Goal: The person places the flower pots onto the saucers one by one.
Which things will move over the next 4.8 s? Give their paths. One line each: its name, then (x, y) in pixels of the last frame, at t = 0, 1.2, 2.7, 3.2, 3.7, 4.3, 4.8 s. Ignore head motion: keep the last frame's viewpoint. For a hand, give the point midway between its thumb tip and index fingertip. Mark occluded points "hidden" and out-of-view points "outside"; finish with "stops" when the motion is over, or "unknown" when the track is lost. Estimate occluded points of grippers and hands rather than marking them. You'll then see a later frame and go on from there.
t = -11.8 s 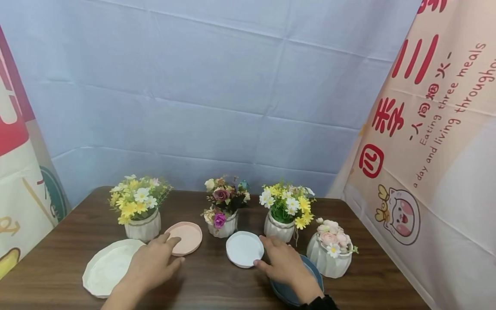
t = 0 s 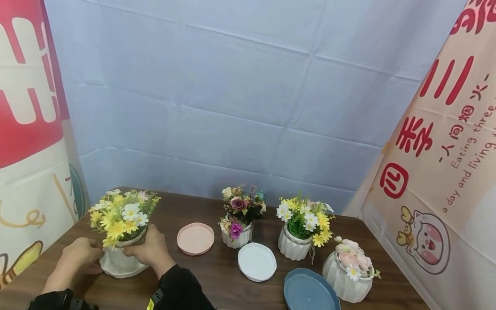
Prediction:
white ribbed pot with yellow and white daisies and pale green foliage: (124, 229) (131, 224) stops
right hand: (141, 237) (148, 231) (162, 248) (170, 251) (189, 251) (205, 256) (220, 258)

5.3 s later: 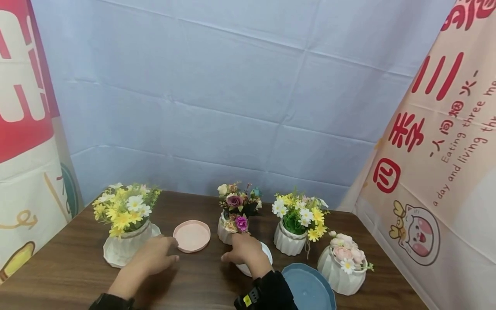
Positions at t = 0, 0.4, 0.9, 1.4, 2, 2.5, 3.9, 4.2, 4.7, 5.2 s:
left hand: (185, 252) (190, 251) (187, 246) (181, 242) (179, 239) (177, 243) stops
right hand: (232, 251) (243, 251) (246, 239) (245, 226) (238, 223) (240, 224) (239, 223) (239, 224) (241, 222) (241, 220)

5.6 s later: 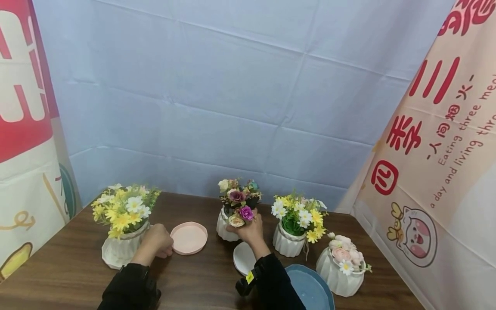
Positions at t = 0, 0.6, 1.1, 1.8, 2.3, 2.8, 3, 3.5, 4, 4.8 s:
white ribbed pot with purple and cream roses: (236, 211) (232, 210) (222, 213) (204, 215) (191, 218) stops
right hand: (244, 215) (240, 215) (230, 218) (215, 220) (203, 221) (202, 224) (202, 225) (199, 225) (198, 227) (207, 232)

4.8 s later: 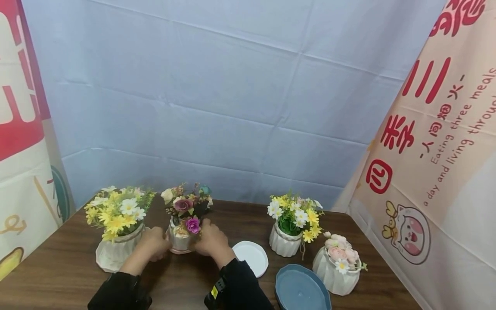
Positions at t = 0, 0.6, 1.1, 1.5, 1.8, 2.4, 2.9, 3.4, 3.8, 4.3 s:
left hand: (172, 246) (181, 257) (184, 264) (193, 262) (208, 262) (223, 263) (231, 261) (235, 260) (234, 258) (237, 262)
right hand: (203, 234) (216, 247) (218, 253) (225, 254) (239, 251) (259, 248) (275, 245) (293, 246) (297, 245) (296, 234)

